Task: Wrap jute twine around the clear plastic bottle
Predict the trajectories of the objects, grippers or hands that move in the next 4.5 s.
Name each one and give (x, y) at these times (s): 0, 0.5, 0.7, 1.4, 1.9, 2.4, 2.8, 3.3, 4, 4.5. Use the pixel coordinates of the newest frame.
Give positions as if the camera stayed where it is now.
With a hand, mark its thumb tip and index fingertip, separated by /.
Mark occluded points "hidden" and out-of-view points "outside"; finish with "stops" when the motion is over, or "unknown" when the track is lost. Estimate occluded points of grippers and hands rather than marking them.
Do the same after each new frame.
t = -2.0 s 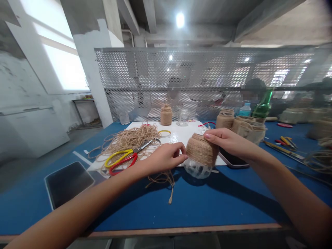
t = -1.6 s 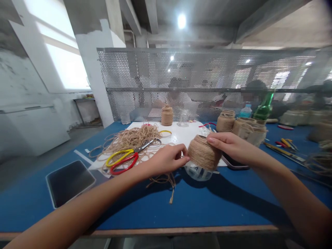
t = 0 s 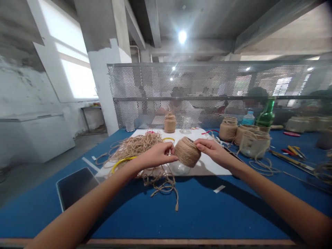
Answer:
clear bottle partly wrapped in jute twine: (186, 155) (191, 158) (192, 158) (193, 158) (192, 160) (191, 161) (192, 162) (196, 164) (196, 167) (196, 168)
left hand: (179, 159)/(173, 156) (182, 159)/(177, 158) (183, 160)/(178, 158) (182, 158)/(178, 158) (182, 160)/(182, 152) (180, 156)/(181, 148) (181, 156)/(180, 152) (188, 165)/(184, 156) (190, 171)/(182, 158) (187, 171)/(182, 161)
right hand: (197, 145)/(195, 151) (194, 144)/(196, 156) (195, 145)/(195, 155) (196, 145)/(195, 156) (199, 149)/(209, 159) (200, 152)/(211, 160) (201, 152)/(210, 160) (204, 147)/(203, 156) (201, 148)/(206, 160) (204, 149)/(213, 159)

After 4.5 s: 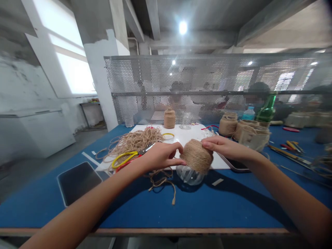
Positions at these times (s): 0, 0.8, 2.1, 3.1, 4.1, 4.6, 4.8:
left hand: (186, 165)/(181, 155) (183, 160)/(179, 158) (185, 161)/(177, 159) (191, 168)/(180, 161) (185, 157)/(177, 160) stops
right hand: (203, 144)/(212, 153) (203, 144)/(213, 152) (202, 144)/(203, 153) (202, 143)/(210, 153) (204, 140)/(211, 151) stops

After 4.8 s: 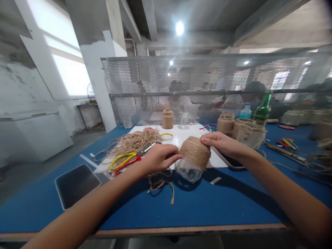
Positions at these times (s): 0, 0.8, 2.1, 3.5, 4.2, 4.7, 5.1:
left hand: (181, 157)/(175, 160) (182, 155)/(173, 158) (183, 161)/(182, 151) (188, 156)/(182, 154) (187, 157)/(184, 150) (193, 161)/(186, 152) (190, 160)/(185, 148)
right hand: (201, 140)/(210, 149) (202, 139)/(208, 150) (199, 139)/(203, 148) (198, 162)/(196, 144) (201, 161)/(195, 141) (197, 136)/(203, 147) (202, 136)/(205, 145)

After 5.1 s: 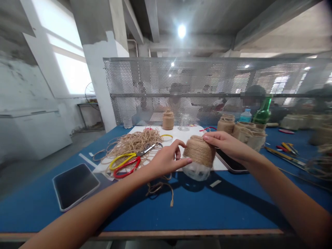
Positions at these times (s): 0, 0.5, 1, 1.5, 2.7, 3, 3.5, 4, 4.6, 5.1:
left hand: (191, 162)/(185, 150) (191, 164)/(184, 159) (187, 159)/(186, 160) (185, 158)/(190, 157) (181, 157)/(190, 155) (180, 158)/(190, 155) (183, 162)/(193, 159) (181, 158)/(186, 152) (180, 156)/(180, 153) (180, 159)/(180, 159)
right hand: (203, 138)/(206, 148) (202, 138)/(201, 147) (202, 138)/(200, 146) (201, 140)/(197, 145) (202, 137)/(200, 142) stops

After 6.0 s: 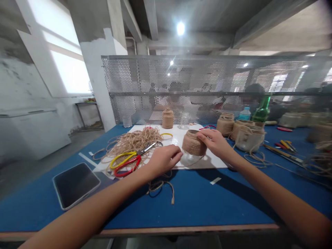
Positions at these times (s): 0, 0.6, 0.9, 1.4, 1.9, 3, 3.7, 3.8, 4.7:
jute twine strand: (161, 182) (161, 181) (162, 181) (162, 181) (159, 172) stops
thin roll of white tape: (155, 145) (155, 145) (155, 145) (155, 145) hidden (169, 137) (168, 140) (168, 140) (181, 132)
left hand: (181, 154)/(179, 157) (185, 155)/(181, 161) (181, 156)/(180, 161) (178, 155)/(179, 159) (167, 139)/(166, 143) (162, 131)/(163, 136) (155, 136)/(158, 139) (156, 137)/(160, 140) (169, 140)/(165, 139)
right hand: (198, 134)/(196, 140) (195, 138)/(195, 145) (195, 139)/(195, 146) (195, 140)/(193, 144) (196, 139)/(193, 142) (194, 142)/(189, 139) (182, 146)/(177, 148) (181, 147)/(178, 149) (182, 147)/(182, 148)

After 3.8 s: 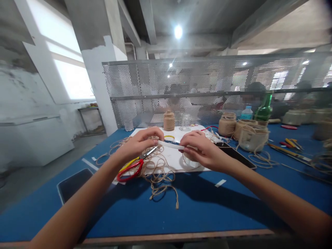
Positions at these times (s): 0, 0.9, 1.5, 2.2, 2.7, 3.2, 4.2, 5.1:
clear bottle partly wrapped in jute twine: (192, 154) (192, 154) (192, 154) (192, 154) (192, 154) (196, 151) (183, 156) (184, 156)
thin roll of white tape: (171, 144) (183, 135) (186, 137) (196, 137) (215, 129) hidden hidden hidden
short strip of white tape: hidden hidden hidden (191, 153) (185, 120) (204, 125) (187, 119) hidden
left hand: (159, 141)/(163, 144) (171, 143)/(168, 143) (170, 145)/(172, 145) (181, 162)/(183, 160) (182, 150)/(187, 131) (190, 145)/(199, 130) (185, 142)/(186, 128) (177, 160)/(170, 165)
right hand: (184, 150)/(181, 152) (185, 151)/(185, 151) (185, 155)/(183, 150) (200, 147)/(204, 155) (216, 132)/(216, 138) (210, 144)/(208, 147) (187, 139)/(181, 137) (188, 140)/(185, 140)

